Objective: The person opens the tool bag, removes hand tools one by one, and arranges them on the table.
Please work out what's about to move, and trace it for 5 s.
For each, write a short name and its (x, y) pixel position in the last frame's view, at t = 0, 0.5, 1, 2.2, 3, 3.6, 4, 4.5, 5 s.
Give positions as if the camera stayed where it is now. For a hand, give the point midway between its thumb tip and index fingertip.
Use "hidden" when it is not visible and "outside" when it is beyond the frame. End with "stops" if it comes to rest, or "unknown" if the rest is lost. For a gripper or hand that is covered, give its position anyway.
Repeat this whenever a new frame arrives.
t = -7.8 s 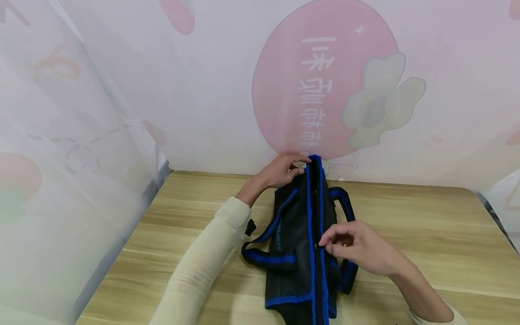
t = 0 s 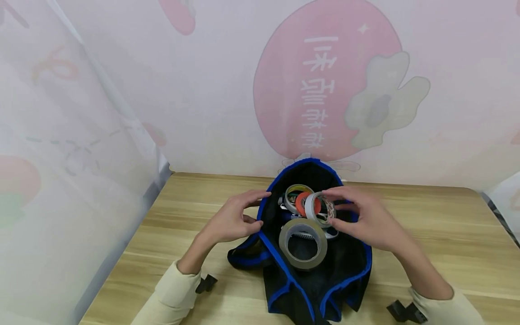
large clear packing tape roll: (303, 244) (303, 244) (303, 243) (310, 228) (355, 205) (393, 206) (398, 212) (399, 214) (394, 221)
right hand: (314, 207) (295, 219) (294, 224) (308, 207) (360, 186) (397, 189) (401, 196) (400, 200) (394, 206)

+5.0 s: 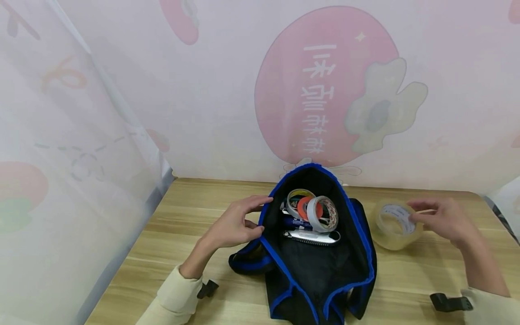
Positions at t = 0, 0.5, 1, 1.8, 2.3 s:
right hand: (395, 210) (394, 214) (393, 211) (356, 190) (328, 191)

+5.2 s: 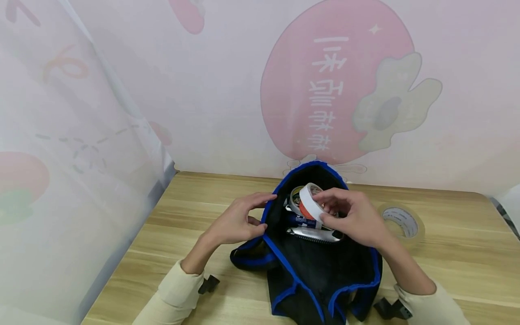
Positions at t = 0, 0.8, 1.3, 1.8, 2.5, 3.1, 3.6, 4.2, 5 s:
thin white tape roll: (315, 203) (373, 182) (403, 182) (420, 190) (428, 207) (429, 216) stops
right hand: (306, 208) (363, 188) (390, 189) (405, 194) (412, 210) (408, 218) (410, 210) (387, 194) (332, 196)

